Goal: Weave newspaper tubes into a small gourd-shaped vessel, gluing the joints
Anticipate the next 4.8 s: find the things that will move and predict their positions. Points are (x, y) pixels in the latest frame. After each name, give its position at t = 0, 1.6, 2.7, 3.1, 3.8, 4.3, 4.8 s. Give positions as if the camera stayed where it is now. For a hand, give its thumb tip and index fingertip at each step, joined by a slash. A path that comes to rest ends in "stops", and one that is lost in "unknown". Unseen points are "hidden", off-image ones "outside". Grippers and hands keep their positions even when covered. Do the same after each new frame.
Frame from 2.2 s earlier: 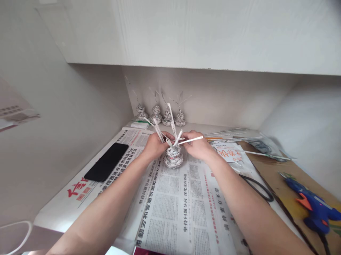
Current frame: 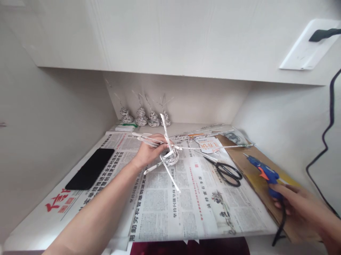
woven newspaper vessel with protruding spokes: (169, 156) (174, 163) (172, 162) (164, 152) (150, 153) (140, 163) (133, 167)
blue hot glue gun: (266, 174) (214, 171) (228, 171) (274, 176) (266, 174) stops
left hand: (171, 144)/(172, 146) (176, 152)/(178, 152) (174, 150)/(176, 151) (164, 140)/(164, 140) (151, 138)/(151, 137) (146, 146)/(148, 146) (141, 148)/(142, 150)
right hand: (267, 183)/(274, 190) (211, 183)/(205, 177) (225, 181)/(224, 176) (273, 176)/(266, 190) (240, 150)/(245, 158) (167, 138)/(165, 139) (167, 138)/(166, 140)

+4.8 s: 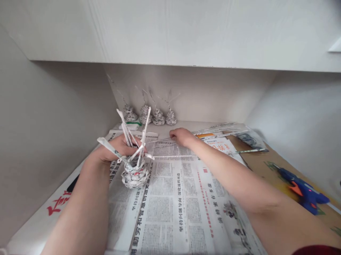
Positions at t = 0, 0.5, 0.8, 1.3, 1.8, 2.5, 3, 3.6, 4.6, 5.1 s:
woven newspaper vessel with protruding spokes: (135, 173) (138, 171) (142, 161) (143, 154) (145, 155) (146, 157) (152, 160) (157, 158) (157, 158) (159, 155)
long rolled newspaper tube: hidden hidden (200, 122) (232, 114) (231, 115) (229, 125) (232, 139) (230, 145) stops
left hand: (145, 152)/(145, 153) (145, 153)/(146, 152) (144, 143)/(145, 141) (143, 137)/(145, 135) (145, 138)/(146, 137) (153, 139)/(152, 139) (158, 143)/(159, 142) (161, 142)/(162, 142) (162, 143)/(162, 142) (162, 140)/(162, 139)
right hand: (173, 139)/(172, 140) (167, 139)/(165, 138) (175, 121)/(170, 123) (178, 127)/(175, 129) (176, 130)/(173, 132) (173, 136)/(170, 138) (168, 143)/(165, 138) (172, 141)/(169, 144) (182, 129)/(174, 126) (179, 131)/(181, 133)

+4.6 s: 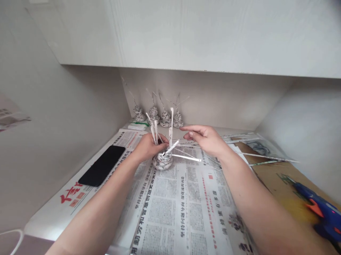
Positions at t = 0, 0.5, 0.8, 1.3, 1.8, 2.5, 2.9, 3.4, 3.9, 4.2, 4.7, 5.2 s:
woven newspaper vessel with protruding spokes: (163, 159) (165, 157) (169, 152) (169, 136) (166, 130) (166, 130) (168, 131) (167, 133) (169, 147) (166, 158) (169, 162) (173, 165)
long rolled newspaper tube: (239, 153) (240, 151) (240, 150) (246, 144) (260, 134) (255, 156) (257, 159) (250, 156) (253, 170) (251, 173) (252, 173) (267, 182)
left hand: (168, 144)/(168, 144) (169, 142)/(169, 141) (170, 140)/(171, 140) (169, 139)/(172, 135) (166, 138)/(169, 134) (166, 142)/(172, 136) (169, 147)/(174, 139) (168, 143)/(174, 137) (170, 139)/(172, 140) (169, 142)/(170, 145) (170, 145)/(171, 145) (172, 147)/(173, 146)
right hand: (189, 133)/(181, 128) (186, 134)/(188, 136) (190, 125)/(189, 133) (187, 138)/(184, 132) (190, 132)/(185, 128) (185, 137)/(181, 137) (181, 138)/(181, 139) (181, 142)/(184, 138) (182, 140)/(178, 140) (183, 143)/(178, 145) (186, 131)/(187, 132) (187, 178)/(185, 169)

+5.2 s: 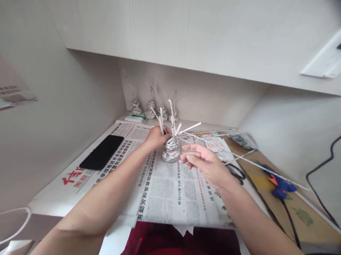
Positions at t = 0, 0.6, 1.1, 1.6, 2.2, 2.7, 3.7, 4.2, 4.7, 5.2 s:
woven newspaper vessel with protruding spokes: (171, 150) (170, 150) (171, 150) (171, 151) (171, 150) (171, 151) (172, 152) (165, 146) (168, 150) (168, 151)
long rolled newspaper tube: (242, 158) (241, 160) (240, 160) (240, 159) (239, 159) (239, 159) (241, 159) (221, 140) (218, 130) (215, 134)
left hand: (171, 135)/(171, 134) (170, 135)/(171, 135) (171, 135)/(171, 135) (171, 136)/(172, 135) (172, 136)/(172, 136) (171, 136)/(171, 136) (173, 137)/(174, 137) (165, 131)/(166, 131) (171, 134)/(171, 135) (175, 138)/(175, 137)
right hand: (187, 155)/(184, 149) (229, 204)/(236, 228) unknown

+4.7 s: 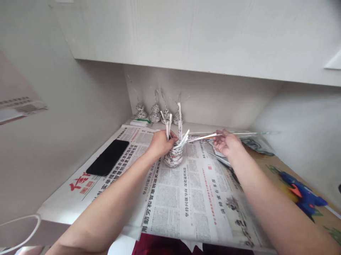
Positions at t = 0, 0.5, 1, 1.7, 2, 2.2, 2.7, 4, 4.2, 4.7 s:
woven newspaper vessel with protruding spokes: (173, 156) (173, 157) (182, 157) (181, 158) (183, 158) (184, 158) (185, 159) (181, 160) (180, 160) (183, 160)
long rolled newspaper tube: (226, 134) (224, 139) (230, 137) (231, 136) (232, 136) (232, 135) (233, 138) (233, 140) (233, 139) (238, 146)
left hand: (175, 139)/(176, 140) (180, 143)/(180, 142) (182, 147)/(188, 142) (184, 144)/(184, 142) (184, 146)/(185, 146) (185, 146)/(186, 146) (185, 146)/(186, 146) (180, 147)/(183, 145) (180, 146)/(182, 146) (182, 147)/(184, 147)
right hand: (216, 129)/(216, 132) (181, 150)/(180, 148) (188, 149)/(186, 148) (187, 150)/(185, 150) (187, 148)/(191, 149) (189, 146)/(193, 149) (189, 146)/(194, 149) (185, 150)/(190, 148) (187, 150)/(191, 149) (187, 149)/(193, 149)

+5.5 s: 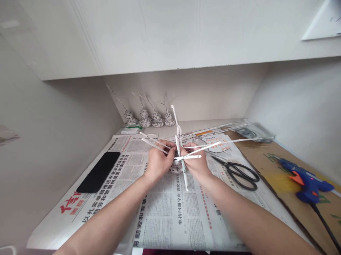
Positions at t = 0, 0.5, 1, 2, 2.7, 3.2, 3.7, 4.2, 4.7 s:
long rolled newspaper tube: (229, 142) (228, 140) (230, 142) (230, 142) (228, 146) (236, 149) stops
left hand: (173, 148)/(175, 148) (174, 149)/(175, 148) (175, 150)/(179, 149) (176, 151)/(181, 151) (172, 153)/(173, 161) (173, 152)/(175, 147) stops

